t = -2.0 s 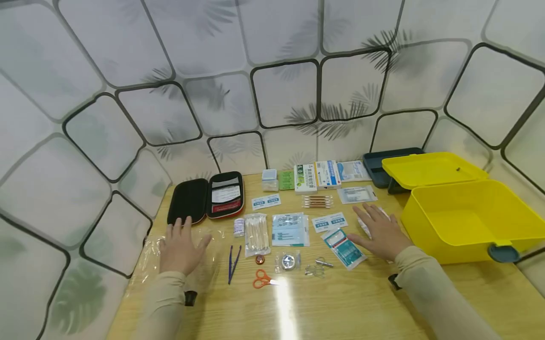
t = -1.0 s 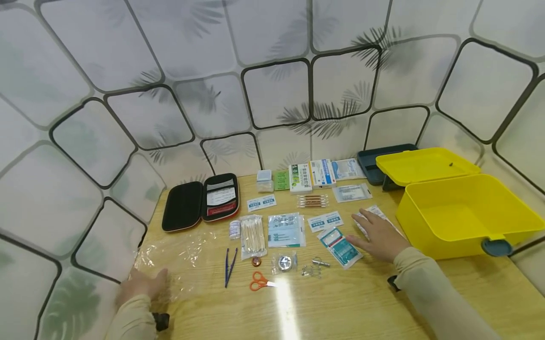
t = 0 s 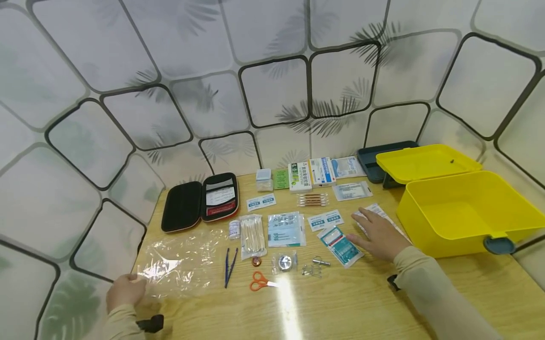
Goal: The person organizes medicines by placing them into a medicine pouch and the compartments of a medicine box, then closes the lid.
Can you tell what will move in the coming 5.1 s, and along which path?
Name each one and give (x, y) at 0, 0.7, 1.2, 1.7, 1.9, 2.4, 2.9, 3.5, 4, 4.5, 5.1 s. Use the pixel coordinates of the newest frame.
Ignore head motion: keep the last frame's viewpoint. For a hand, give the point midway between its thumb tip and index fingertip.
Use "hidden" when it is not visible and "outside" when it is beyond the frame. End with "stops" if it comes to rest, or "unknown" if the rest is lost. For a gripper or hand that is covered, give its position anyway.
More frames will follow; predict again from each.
clear plastic bag: (177, 266) (176, 214) (242, 176) (273, 175) (283, 175) (283, 171) (285, 170) (285, 193) (281, 205) (279, 202) (259, 202)
left hand: (140, 278) (141, 226) (209, 201) (248, 210) (253, 214) (254, 219) (255, 232) (246, 207) (231, 207) (233, 211) (223, 215)
right hand: (349, 225) (329, 223) (307, 200) (319, 197) (323, 194) (327, 194) (334, 190) (335, 197) (337, 202) (333, 205) (332, 207)

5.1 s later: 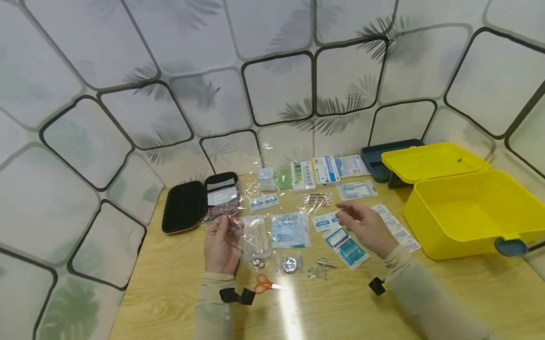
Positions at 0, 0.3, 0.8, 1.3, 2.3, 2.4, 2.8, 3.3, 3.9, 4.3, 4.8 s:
clear plastic bag: (264, 203) (256, 202) (255, 204) (255, 202) (257, 194) (256, 194) (250, 191) (253, 193) (260, 196) (263, 198) (270, 205)
sheet of adhesive bandages: (394, 228) (379, 227) (374, 226) (373, 227) (356, 191) (357, 190) (349, 192) (342, 169) (334, 163) (322, 174) (306, 200)
left hand: (227, 217) (213, 219) (214, 221) (215, 218) (217, 206) (216, 206) (210, 207) (215, 207) (220, 207) (221, 207) (228, 208)
right hand: (338, 208) (373, 221) (374, 226) (376, 215) (371, 181) (370, 182) (363, 183) (360, 164) (351, 163) (337, 174) (325, 198)

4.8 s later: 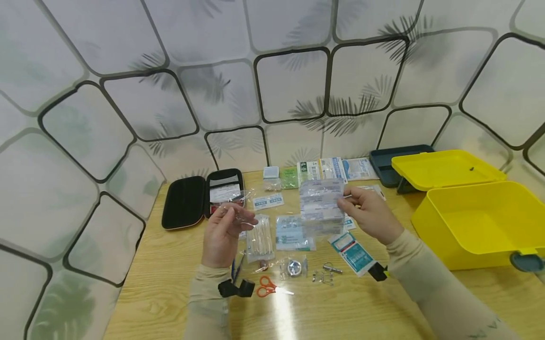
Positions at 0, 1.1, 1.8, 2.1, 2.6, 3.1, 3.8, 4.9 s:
clear plastic bag: (281, 208) (287, 214) (290, 195) (298, 198) (296, 202) (313, 219) (319, 228) (315, 230)
sheet of adhesive bandages: (323, 206) (291, 219) (289, 209) (300, 211) (296, 221) (295, 225) (297, 226) (293, 234)
left hand: (236, 209) (242, 206) (289, 216) (299, 223) (280, 209) (283, 216) (299, 222) (292, 221)
right hand: (337, 202) (330, 208) (320, 190) (319, 183) (333, 177) (330, 221) (318, 227) (320, 223)

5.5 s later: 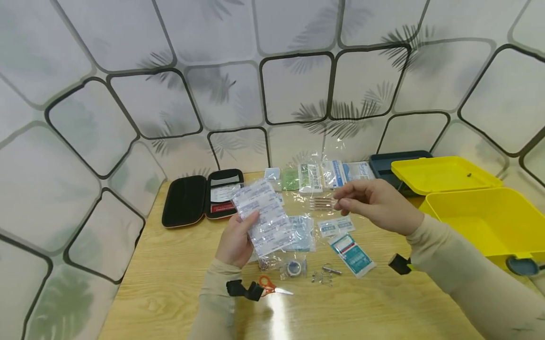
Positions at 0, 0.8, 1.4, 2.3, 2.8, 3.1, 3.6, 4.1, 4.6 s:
clear plastic bag: (288, 203) (253, 191) (241, 190) (243, 190) (244, 189) (245, 188) (244, 188) (246, 187) (240, 187)
sheet of adhesive bandages: (265, 218) (230, 207) (222, 208) (224, 207) (224, 208) (226, 207) (225, 206) (225, 207) (220, 207)
pale blue-white dressing packet: (360, 197) (360, 197) (362, 197) (369, 211) (374, 210) (367, 209) (359, 211) (335, 224) (336, 221)
pair of alcohol wipe sachets: (336, 226) (336, 226) (336, 226) (336, 226) (336, 226) (336, 226) (336, 226) (325, 231) (331, 226)
left hand: (261, 205) (225, 196) (217, 197) (217, 197) (220, 197) (220, 196) (219, 196) stops
right hand: (338, 202) (363, 188) (361, 202) (372, 212) (344, 220) (367, 211) (357, 210) (336, 222) (339, 219)

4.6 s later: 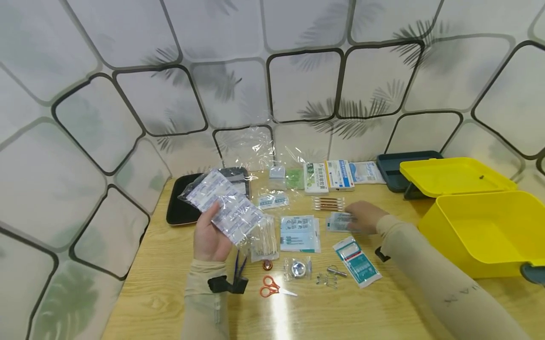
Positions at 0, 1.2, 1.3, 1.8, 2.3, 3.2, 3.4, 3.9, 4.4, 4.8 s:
clear plastic bag: (245, 187) (216, 181) (216, 182) (217, 182) (216, 181) (253, 188) (267, 187) (283, 201) (293, 209) (303, 221)
sheet of adhesive bandages: (225, 207) (199, 205) (199, 205) (200, 206) (199, 205) (234, 207) (244, 209) (260, 214) (267, 219) (277, 224)
pale blue-white dressing packet: (342, 222) (274, 200) (276, 202) (282, 206) (284, 199) (371, 193) (387, 185) (368, 183) (349, 194) (339, 204)
left hand: (219, 195) (190, 195) (191, 195) (190, 195) (189, 195) (229, 196) (240, 197) (258, 202) (265, 205) (275, 209)
right hand: (345, 220) (280, 200) (282, 200) (287, 204) (287, 195) (378, 185) (392, 177) (372, 178) (351, 189) (342, 202)

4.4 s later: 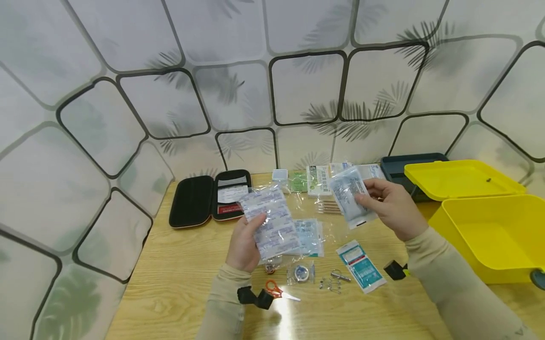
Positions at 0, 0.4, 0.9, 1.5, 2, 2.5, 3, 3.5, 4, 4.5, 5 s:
clear plastic bag: (296, 212) (306, 225) (312, 232) (317, 236) (320, 238) (322, 239) (326, 243) (327, 241) (327, 239) (327, 243) (272, 210)
sheet of adhesive bandages: (270, 223) (280, 228) (286, 231) (288, 234) (289, 236) (288, 233) (295, 236) (298, 234) (301, 237) (297, 242) (251, 220)
pale blue-white dressing packet: (353, 197) (343, 208) (332, 223) (328, 229) (312, 233) (305, 239) (302, 246) (294, 249) (300, 252) (300, 255) (260, 237)
left hand: (268, 208) (278, 212) (286, 219) (289, 218) (294, 220) (290, 219) (299, 224) (295, 221) (298, 223) (298, 228) (252, 207)
right hand: (355, 192) (346, 205) (335, 222) (331, 232) (319, 233) (316, 241) (319, 248) (312, 253) (321, 247) (321, 250) (349, 220)

